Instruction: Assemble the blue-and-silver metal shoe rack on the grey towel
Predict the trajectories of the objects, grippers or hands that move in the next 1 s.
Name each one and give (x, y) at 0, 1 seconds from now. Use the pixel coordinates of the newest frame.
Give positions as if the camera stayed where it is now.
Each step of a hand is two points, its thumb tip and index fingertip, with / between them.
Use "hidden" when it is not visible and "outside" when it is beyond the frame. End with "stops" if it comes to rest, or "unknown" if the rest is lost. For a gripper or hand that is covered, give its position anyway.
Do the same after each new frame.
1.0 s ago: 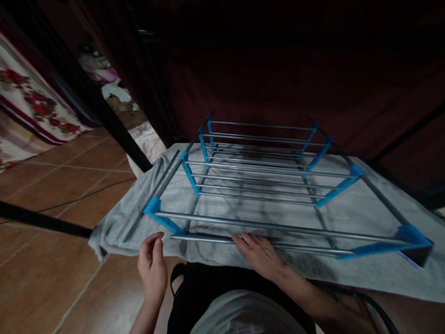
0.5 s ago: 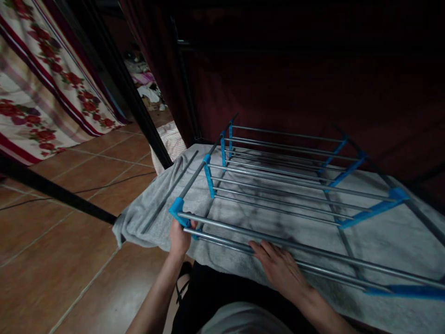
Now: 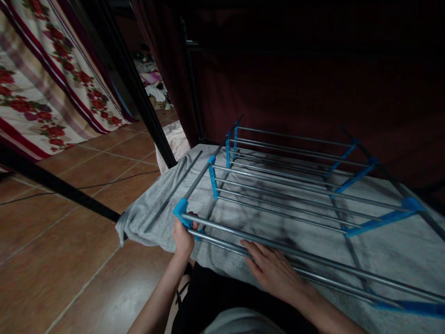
silver metal rod: (271, 257) (258, 246)
right hand: (247, 260)/(239, 242) (225, 241)/(221, 245)

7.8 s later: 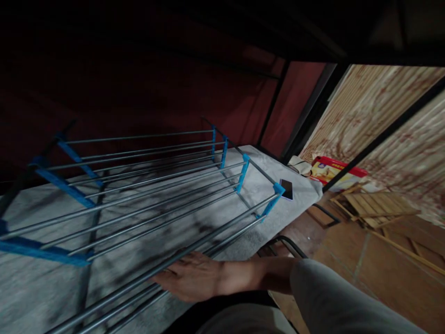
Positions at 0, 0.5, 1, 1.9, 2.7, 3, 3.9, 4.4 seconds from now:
blue-and-silver metal shoe rack: (160, 195) (160, 195) (160, 195) (168, 188) (169, 189) (169, 189) (163, 196) (175, 209)
silver metal rod: (188, 266) (188, 260) (194, 252) (195, 250) (196, 251) (196, 251) (191, 259) (192, 265)
right hand: (166, 290)/(152, 280) (212, 260)/(201, 249) (273, 233)/(271, 224) (263, 215)/(261, 213) (262, 217)/(261, 215) (263, 216)/(260, 215) (266, 224)/(267, 215) (218, 276)/(204, 277)

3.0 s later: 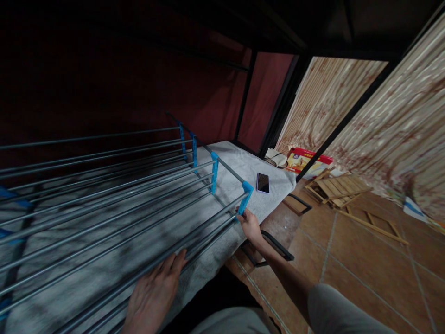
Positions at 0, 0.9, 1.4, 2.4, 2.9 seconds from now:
blue-and-silver metal shoe rack: (122, 202) (114, 211) (134, 224) stops
silver metal rod: (163, 268) (156, 281) (160, 285) stops
left hand: (174, 268)/(185, 253) (174, 290)/(191, 266) outside outside outside
right hand: (238, 216)/(236, 214) (242, 223)/(242, 214) (190, 291)/(174, 295) (172, 294)/(156, 300) (171, 294)/(156, 300)

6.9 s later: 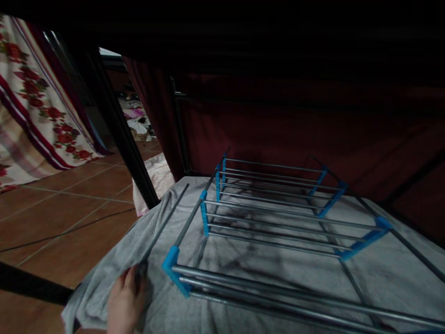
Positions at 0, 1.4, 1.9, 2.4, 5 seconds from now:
silver metal rod: (162, 229) outside outside outside (174, 267)

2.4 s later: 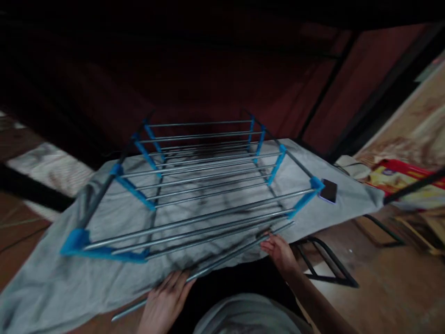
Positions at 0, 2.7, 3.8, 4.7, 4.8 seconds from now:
blue-and-silver metal shoe rack: (209, 184) (209, 184) (213, 172) (209, 179) (209, 179)
silver metal rod: (216, 227) (216, 227) (216, 227) (225, 231) (227, 230)
silver metal rod: (212, 266) (94, 255) stops
left hand: (189, 285)/(191, 280) (217, 249)/(229, 238) (284, 212)/(285, 212) (250, 232)/(251, 227) (250, 228)/(251, 225)
right hand: (270, 235)/(267, 235) (293, 215)/(298, 208) (291, 213)/(288, 207) (258, 233)/(252, 224) (261, 227)/(252, 221)

